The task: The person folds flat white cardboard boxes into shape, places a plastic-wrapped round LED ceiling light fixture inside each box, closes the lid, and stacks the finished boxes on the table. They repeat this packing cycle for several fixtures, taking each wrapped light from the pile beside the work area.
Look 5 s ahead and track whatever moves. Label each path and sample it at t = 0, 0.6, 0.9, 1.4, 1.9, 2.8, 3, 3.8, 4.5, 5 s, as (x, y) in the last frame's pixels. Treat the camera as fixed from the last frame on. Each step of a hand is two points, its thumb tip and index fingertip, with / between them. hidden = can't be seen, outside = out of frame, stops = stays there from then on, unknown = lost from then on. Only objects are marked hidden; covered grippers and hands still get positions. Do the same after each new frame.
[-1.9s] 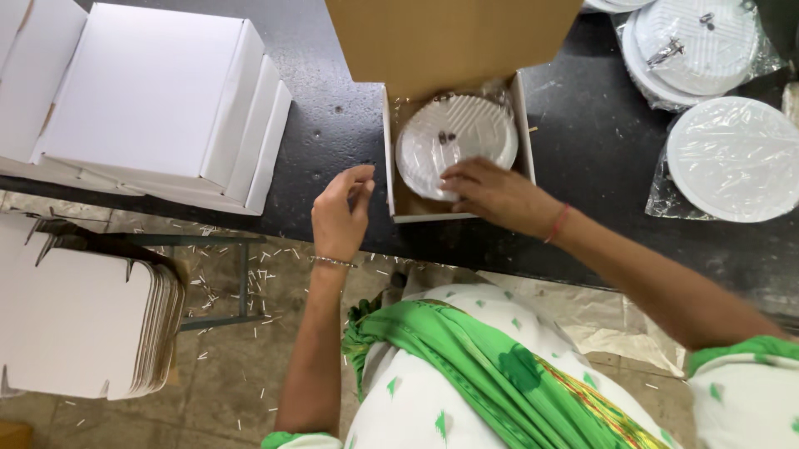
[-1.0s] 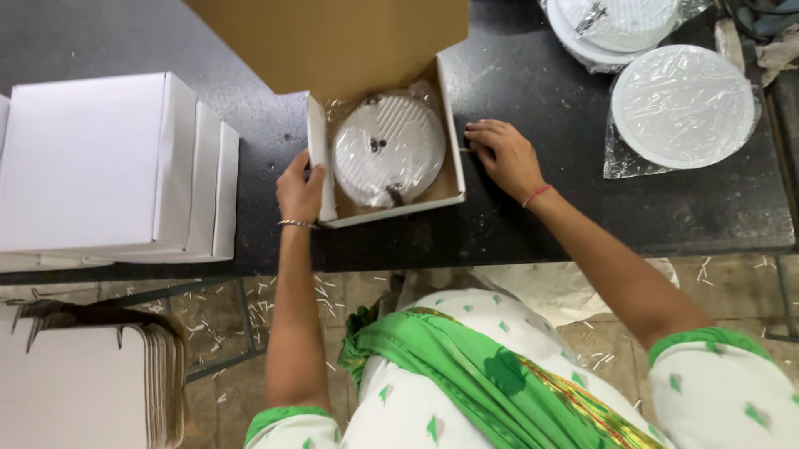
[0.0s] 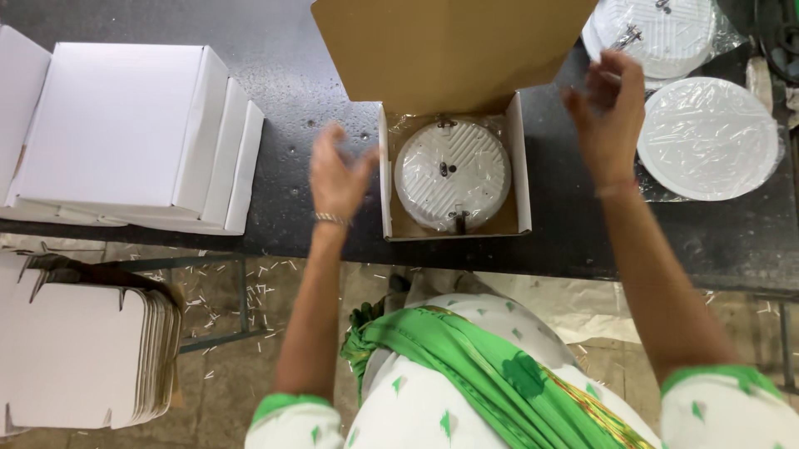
white cardboard box: (453, 156) (450, 156) (456, 184) (454, 171) (463, 48) (458, 49) (455, 49) (464, 50) (461, 144) (453, 166)
left hand: (381, 154)/(342, 132) (394, 109)/(372, 48) (365, 195)/(386, 174) (396, 250)/(395, 187) (388, 11)/outside outside outside (381, 69)/(371, 10) (348, 238)/(382, 199) (328, 172)/(343, 171)
right hand: (570, 91)/(593, 64) (540, 103)/(549, 66) (541, 187)/(524, 160) (515, 249)/(513, 193) outside outside outside (535, 92)/(518, 77) (555, 127)/(511, 132) (527, 170)/(503, 168)

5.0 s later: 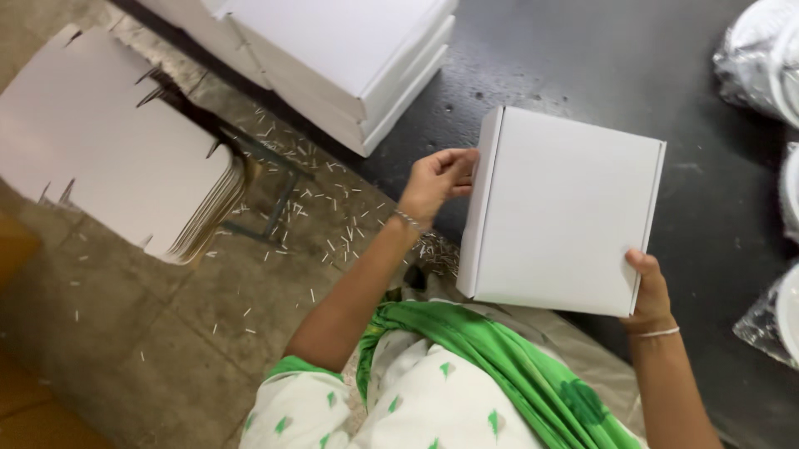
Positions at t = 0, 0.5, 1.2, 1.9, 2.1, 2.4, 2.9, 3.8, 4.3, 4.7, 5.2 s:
white cardboard box: (564, 210) (536, 124) outside (337, 19) (318, 5) stops
flat cardboard box blank: (106, 143) (106, 143) (106, 143) (106, 143) (106, 143) (106, 143) (106, 143) (106, 143) (106, 143) (117, 145) (130, 147)
left hand: (471, 153)/(477, 159) (410, 126)/(416, 137) (401, 103)/(307, 39) (385, 80)/(296, 45) (352, 73)/(271, 45) (355, 56)/(404, 43) (480, 132)/(540, 137) (435, 215)/(423, 201) (131, 229)/(115, 235) (131, 205)/(120, 225) (150, 223)/(146, 232)
right hand: (633, 253)/(606, 237) (612, 195)/(581, 178) outside outside outside (417, 216)/(390, 132) (487, 306)/(463, 221) (439, 379)/(400, 307) (233, 203)/(243, 195) (184, 137)/(216, 118) (198, 142)/(223, 142)

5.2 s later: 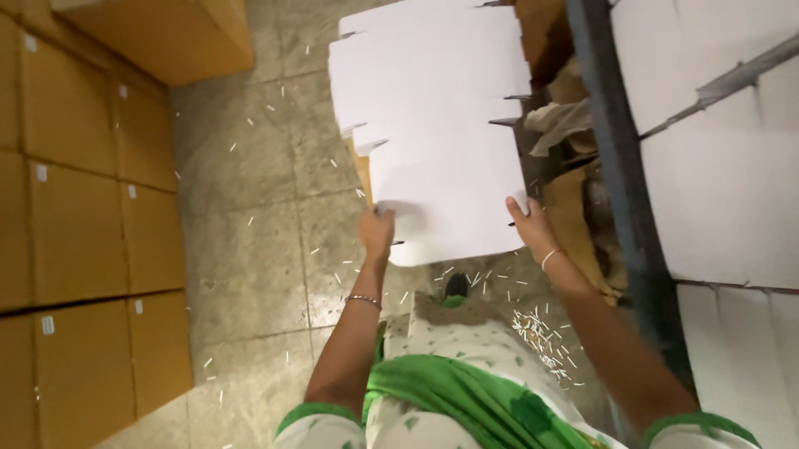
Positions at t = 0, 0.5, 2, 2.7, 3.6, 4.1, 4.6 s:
flat cardboard box blank: (434, 131) (433, 130) hidden hidden outside outside outside
left hand: (393, 203)/(380, 201) (390, 186)/(387, 185) outside outside outside outside outside
right hand: (504, 193)/(511, 196) (520, 173)/(513, 174) outside outside outside outside outside

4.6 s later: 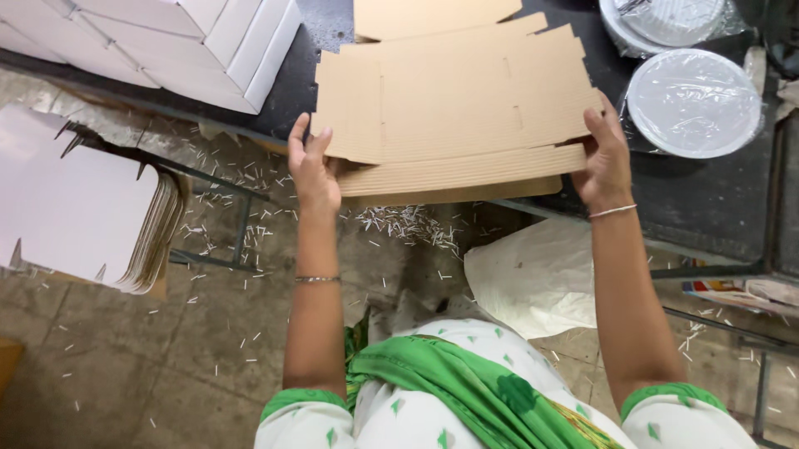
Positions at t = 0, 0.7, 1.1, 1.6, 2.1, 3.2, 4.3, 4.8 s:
left hand: (331, 133)/(315, 117) (448, 178)/(432, 139) (394, 41)/(390, 62) (415, 81)/(406, 56) (387, 23)/(386, 38) (419, 193)/(418, 158) (354, 23)/(391, 44) (403, 68)/(376, 42)
right hand: (584, 119)/(579, 106) (443, 161)/(470, 129) (537, 43)/(521, 60) (488, 79)/(504, 42) (509, 25)/(502, 55) (481, 208)/(483, 181) (482, 164)/(474, 160) (444, 178)/(417, 160)

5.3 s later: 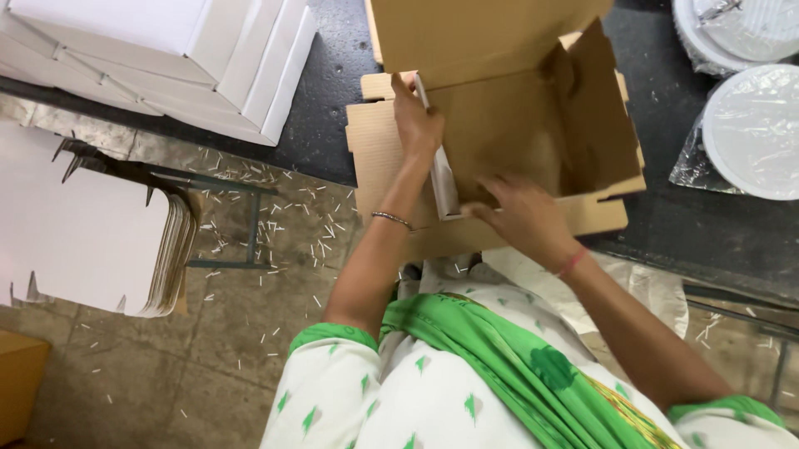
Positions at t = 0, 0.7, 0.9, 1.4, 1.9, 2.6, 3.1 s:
white cardboard box: (506, 125) (531, 101) (534, 100) (489, 102) (507, 86) (490, 80) (484, 85)
left hand: (430, 105)/(398, 70) (491, 168)/(472, 149) (485, 169)/(469, 154) (450, 176)/(459, 176) (507, 195)/(484, 158) (481, 122)/(467, 106) (501, 153)/(477, 152)
right hand: (468, 215)/(480, 183) (507, 184)/(514, 177) (501, 185)/(511, 182) (609, 127)/(590, 97) (591, 147)/(568, 121) (548, 112)/(524, 84) (510, 157)/(519, 135)

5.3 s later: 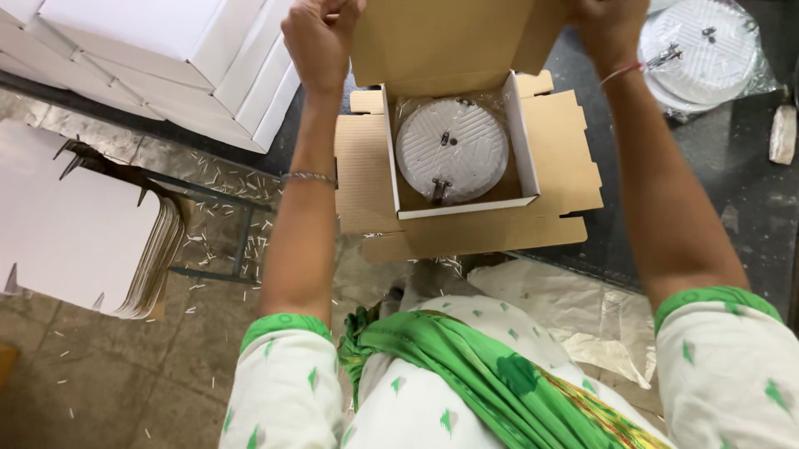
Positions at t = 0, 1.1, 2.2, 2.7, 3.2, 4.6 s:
white cardboard box: (457, 131) (453, 146) (465, 52) (467, 53) (470, 55) (404, 53)
left hand: outside/(347, 2) (397, 224)/(394, 172) outside unknown
right hand: outside (518, 221)/(516, 173) unknown

